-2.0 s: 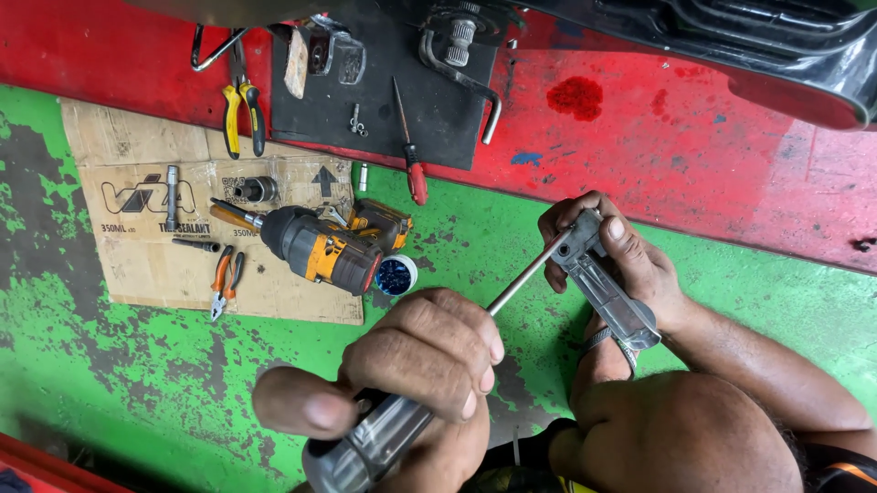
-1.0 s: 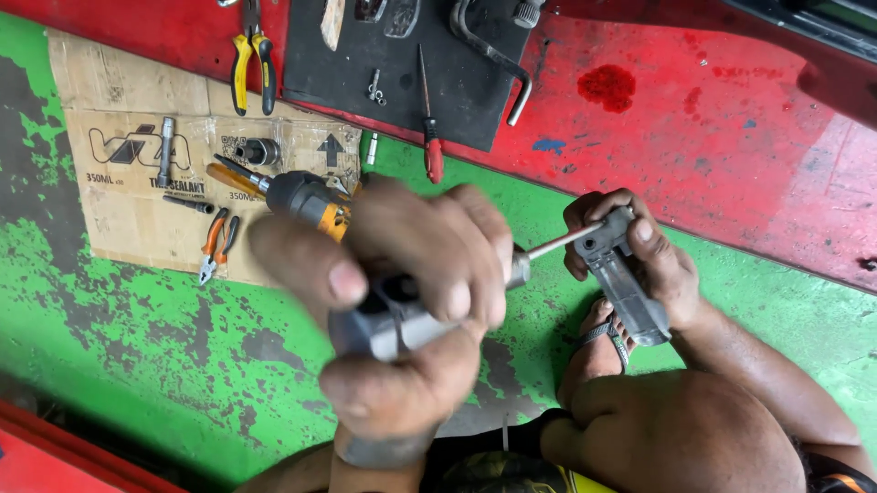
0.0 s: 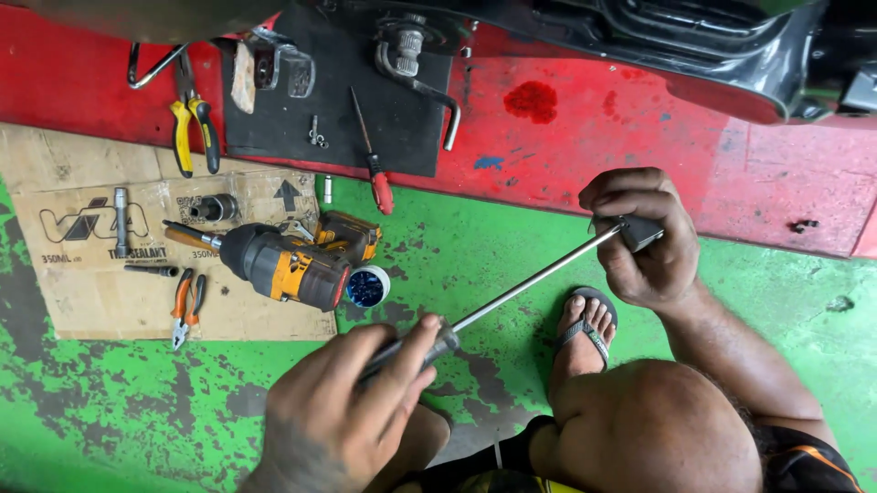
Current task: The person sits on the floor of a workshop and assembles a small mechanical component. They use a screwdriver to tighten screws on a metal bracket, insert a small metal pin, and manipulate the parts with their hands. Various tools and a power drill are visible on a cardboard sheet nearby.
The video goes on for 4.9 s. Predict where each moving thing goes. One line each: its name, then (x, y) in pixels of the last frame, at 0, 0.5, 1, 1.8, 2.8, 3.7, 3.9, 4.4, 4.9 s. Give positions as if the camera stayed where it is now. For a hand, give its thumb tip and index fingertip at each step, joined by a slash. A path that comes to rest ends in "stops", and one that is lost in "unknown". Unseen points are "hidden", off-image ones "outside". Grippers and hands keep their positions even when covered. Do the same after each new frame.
long screwdriver with dark handle: (473, 318) (465, 322) (473, 320) (485, 323) (438, 318) (426, 352) (423, 349) (424, 340) (429, 346)
grey metal footpeg with bracket: (634, 231) (635, 248) (639, 236) (633, 246) (566, 253) (581, 266) (581, 269) (586, 269) (591, 274)
left hand: (428, 371)/(435, 327) (417, 358)/(428, 326) (431, 384)/(440, 329) (449, 375)/(479, 313) (402, 378)/(406, 319) (382, 411)/(396, 344) (377, 410)/(399, 351) (384, 380)/(390, 324) (381, 392)/(386, 332)
right hand: (603, 231)/(601, 209) (606, 239)/(599, 224) (610, 228)/(606, 213) (602, 240)/(595, 231) (584, 230)/(540, 204) (591, 269)/(548, 238) (589, 279)/(546, 245) (592, 276)/(549, 242) (600, 282)/(557, 245)

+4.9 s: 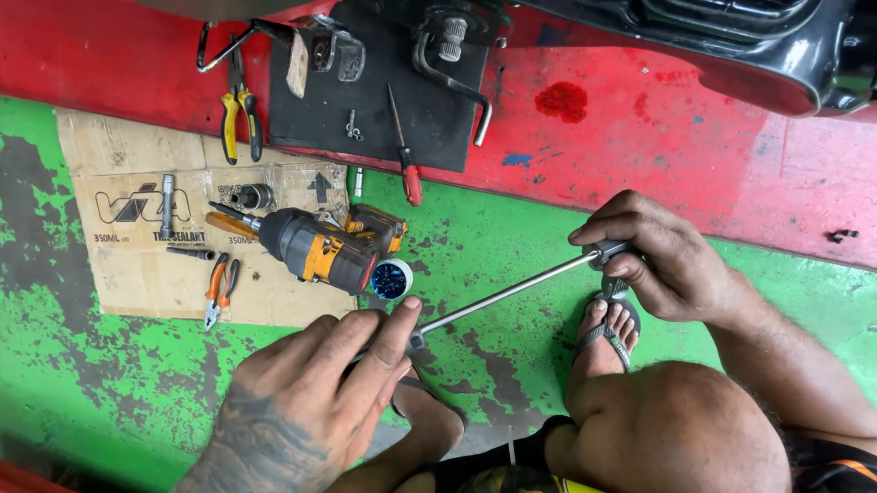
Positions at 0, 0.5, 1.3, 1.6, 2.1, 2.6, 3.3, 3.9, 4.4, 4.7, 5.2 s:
long screwdriver with dark handle: (449, 318) (452, 326) (477, 282) (473, 275) (470, 283) (447, 314) (453, 307) (463, 298) (462, 274) (505, 182) (517, 129)
grey metal footpeg with bracket: (611, 263) (606, 269) (641, 235) (636, 239) (638, 248) (625, 276) (617, 281) (623, 274) (619, 249) (653, 188) (546, 181)
left hand: (402, 359)/(411, 301) (400, 362)/(415, 306) (440, 329)/(442, 274) (441, 325)/(440, 269) (427, 335)/(434, 281) (397, 321)/(409, 360) (426, 345)/(426, 293) (435, 390)/(440, 289) (441, 295)/(442, 259) (496, 199)/(487, 180) (484, 189)/(482, 143)
right hand: (620, 270)/(579, 235) (614, 263)/(573, 232) (665, 208)/(610, 178) (659, 219)/(602, 188) (664, 239)/(610, 202) (631, 290)/(591, 238) (618, 285)/(585, 241) (629, 270)/(600, 234) (628, 232)/(596, 201) (682, 167)/(638, 132) (559, 187)/(561, 140)

